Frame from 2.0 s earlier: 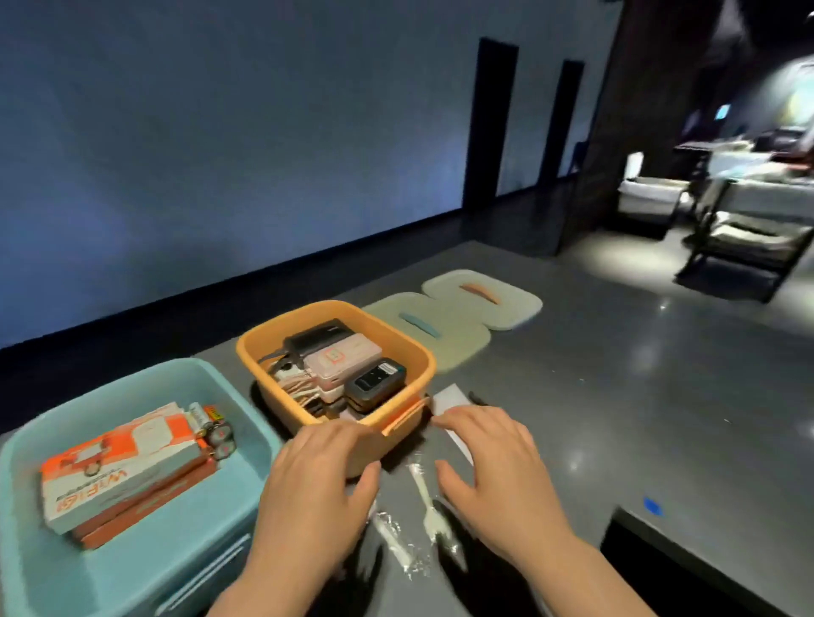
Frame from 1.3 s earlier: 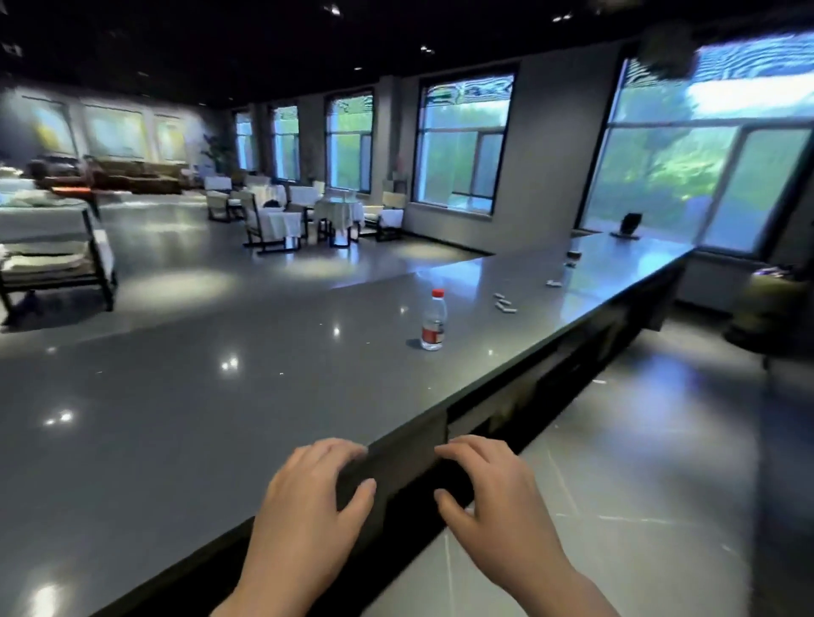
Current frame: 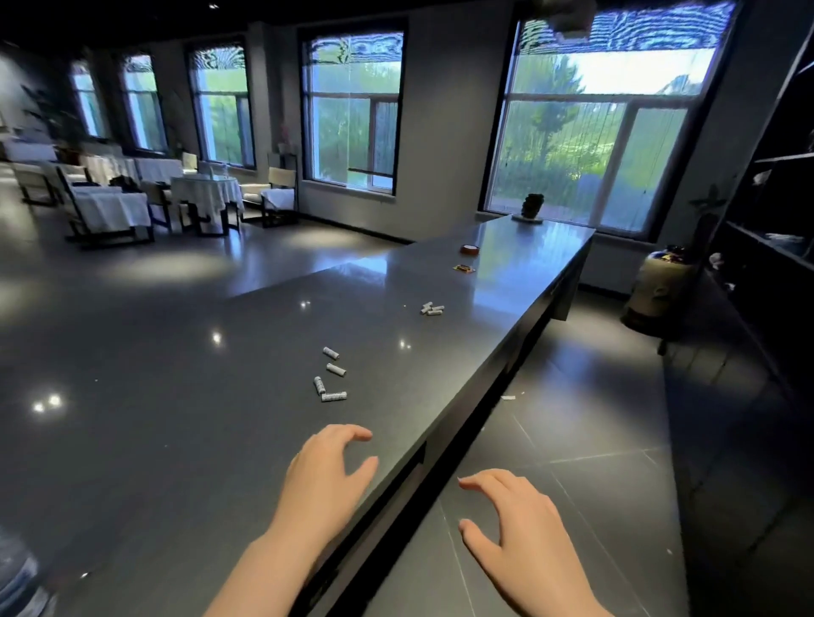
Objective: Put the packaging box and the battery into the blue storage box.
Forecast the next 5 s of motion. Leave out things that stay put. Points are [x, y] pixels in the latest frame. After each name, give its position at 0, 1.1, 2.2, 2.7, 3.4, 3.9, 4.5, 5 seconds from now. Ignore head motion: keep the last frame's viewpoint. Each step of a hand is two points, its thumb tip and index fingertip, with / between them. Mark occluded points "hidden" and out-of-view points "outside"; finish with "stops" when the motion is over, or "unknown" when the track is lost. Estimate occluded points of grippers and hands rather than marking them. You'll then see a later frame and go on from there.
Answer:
pair of white batteries: [327, 392] [315, 386] [314, 384] [316, 380] [296, 376] outside hidden hidden
pair of white batteries: [333, 361] [333, 361] [332, 369] [326, 371] [320, 352] [237, 502] hidden hidden
left hand: [374, 451]/[376, 429] [325, 380]/[314, 372] [332, 386]/[313, 371] [335, 382]/[317, 370] [317, 382]/[295, 366] [239, 599]/outside unknown
right hand: [454, 516]/[448, 477] [360, 368]/[349, 358] [336, 372]/[311, 360] [329, 384]/[304, 370] [328, 369]/[313, 352] [261, 538]/[204, 518] unknown

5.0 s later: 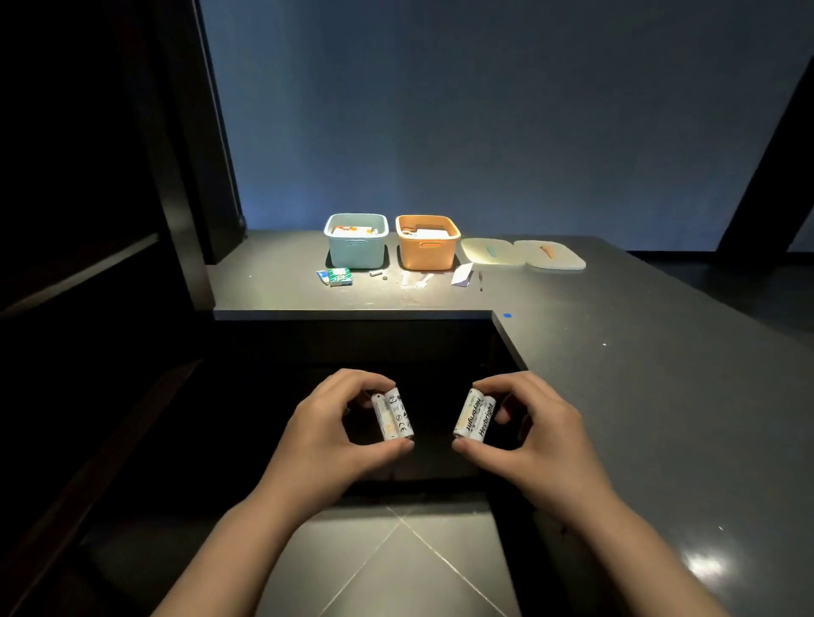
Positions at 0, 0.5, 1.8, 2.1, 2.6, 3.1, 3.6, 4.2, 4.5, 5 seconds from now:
pair of white batteries: [393, 415] [334, 258] [356, 205] [359, 203] [361, 212] [364, 212] [365, 212] [378, 225] stops
pair of white batteries: [474, 416] [369, 253] [381, 202] [376, 210] [373, 221] [373, 224] [371, 212] hidden hidden hidden
left hand: [411, 453]/[399, 395] [345, 280]/[341, 255] [361, 221]/[357, 207] [365, 216]/[363, 207] [367, 223]/[365, 213] [371, 224]/[369, 213] [371, 224]/[369, 213] [383, 233]/[382, 226] stops
right hand: [460, 450]/[473, 396] [366, 276]/[376, 252] [379, 218]/[381, 207] [374, 222]/[376, 213] [369, 232]/[373, 227] [373, 230]/[376, 227] [376, 219]/[375, 211] [383, 209]/[382, 201] stops

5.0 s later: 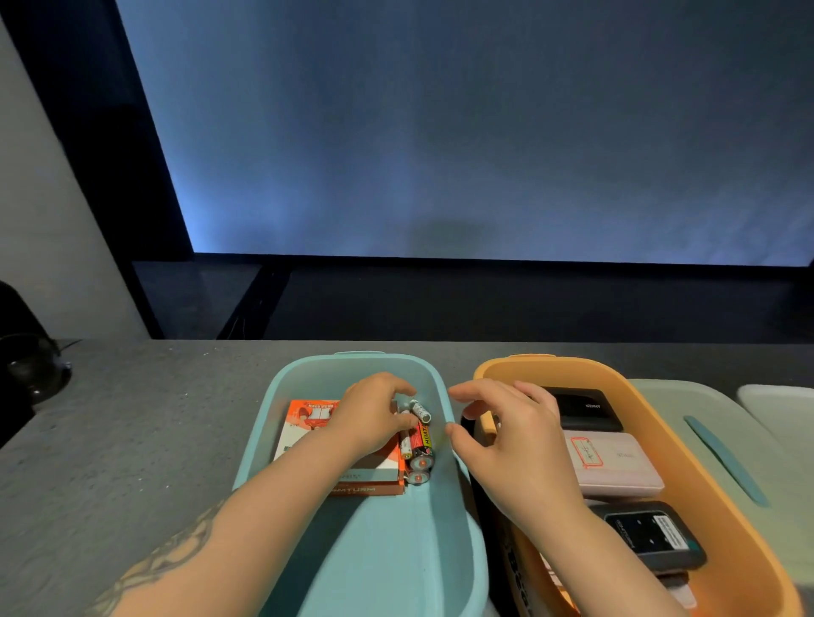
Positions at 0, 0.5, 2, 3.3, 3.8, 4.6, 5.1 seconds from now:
pair of white batteries: [415, 411] [426, 458] hidden hidden hidden hidden hidden
left hand: [419, 415]/[416, 387] [377, 562]/[401, 545] unknown
right hand: [447, 419]/[446, 390] [475, 586]/[465, 537] unknown

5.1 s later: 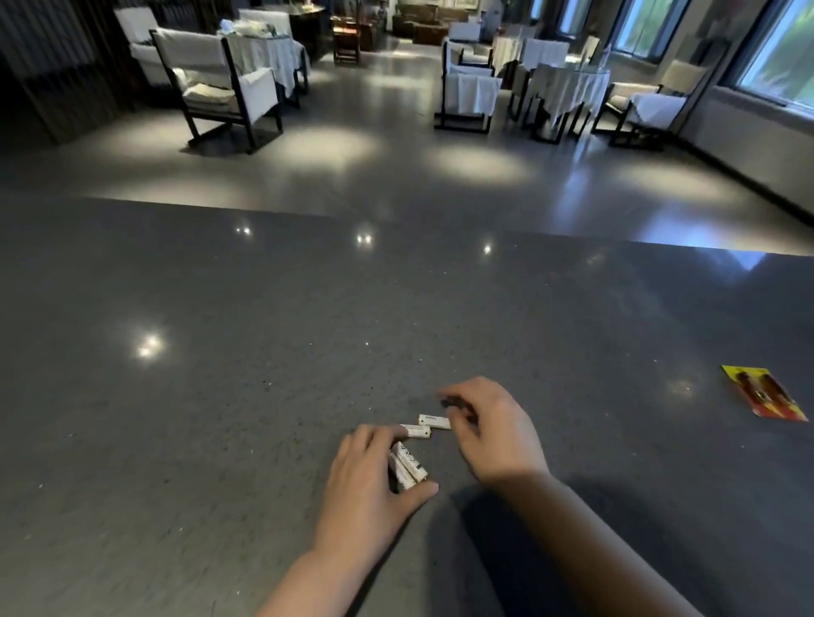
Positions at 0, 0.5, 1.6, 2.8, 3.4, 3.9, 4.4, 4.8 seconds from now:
pair of white batteries: [407, 467] [370, 461] [349, 480] hidden hidden hidden hidden hidden
pair of white batteries: [425, 426] [412, 440] [375, 476] hidden hidden hidden hidden hidden
left hand: [439, 487]/[416, 434] [401, 472]/[382, 432] [372, 513]/[362, 451] unknown
right hand: [452, 407]/[436, 390] [424, 431]/[386, 409] [372, 518]/[359, 458] unknown

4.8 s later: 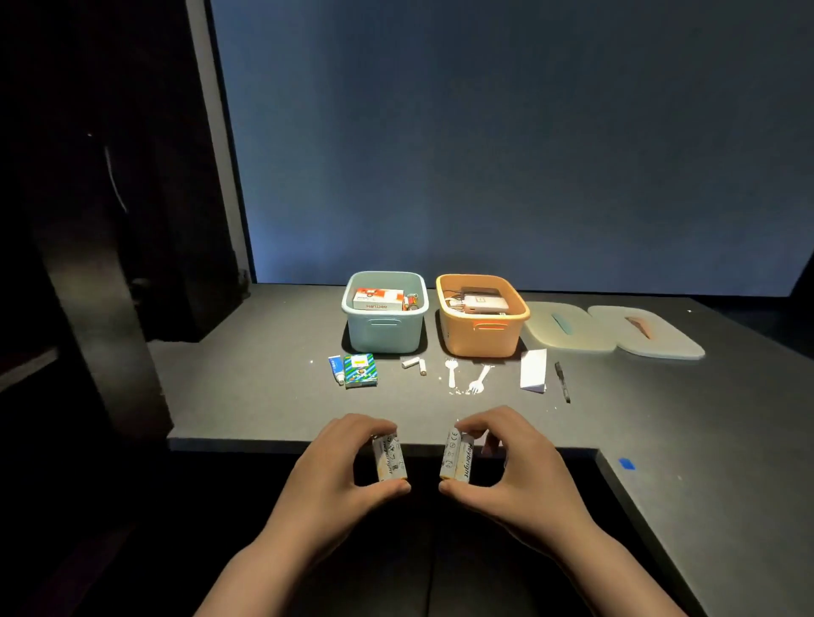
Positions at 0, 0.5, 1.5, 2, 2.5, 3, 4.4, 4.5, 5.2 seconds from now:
pair of white batteries: [389, 457] [382, 327] [393, 282] [401, 288] [413, 294] [413, 298] [410, 293] [411, 295] [406, 276]
pair of white batteries: [458, 455] [424, 325] [410, 293] [410, 291] hidden hidden hidden hidden hidden
left hand: [410, 489]/[401, 431] [393, 343]/[387, 315] [400, 287]/[398, 273] [408, 291]/[405, 279] [420, 297]/[416, 286] [420, 299]/[418, 288] [414, 290]/[411, 290] [415, 290]/[413, 291] [398, 271]/[398, 270]
right hand: [444, 488]/[455, 433] [415, 339]/[422, 315] [405, 297]/[407, 287] [408, 291]/[403, 284] [423, 271]/[422, 262] [419, 275]/[418, 267] stops

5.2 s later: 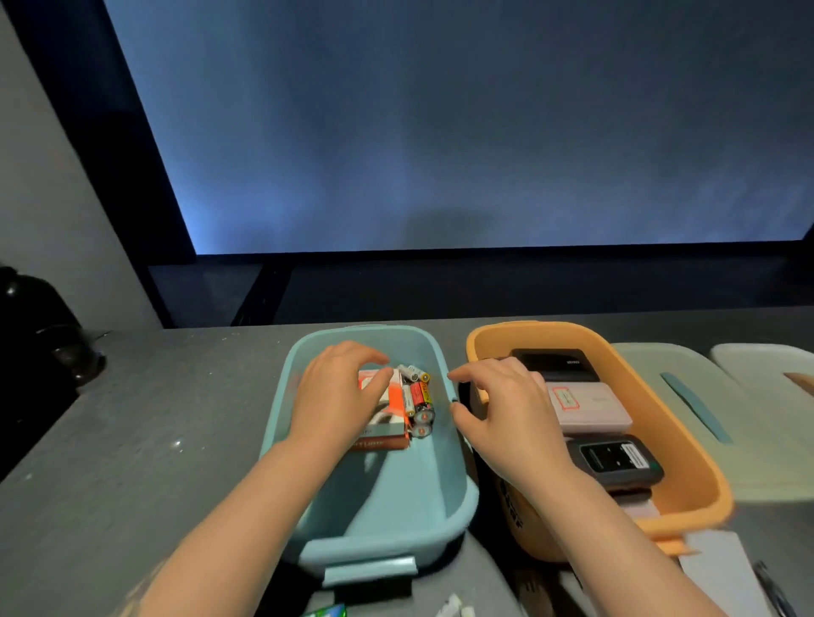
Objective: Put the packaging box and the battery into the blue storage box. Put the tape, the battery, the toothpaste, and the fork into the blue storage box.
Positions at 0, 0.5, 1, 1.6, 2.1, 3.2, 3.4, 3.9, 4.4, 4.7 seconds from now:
left hand: [388, 367]/[387, 360] [473, 526]/[472, 503] unknown
right hand: [452, 401]/[447, 375] [556, 562]/[550, 503] unknown

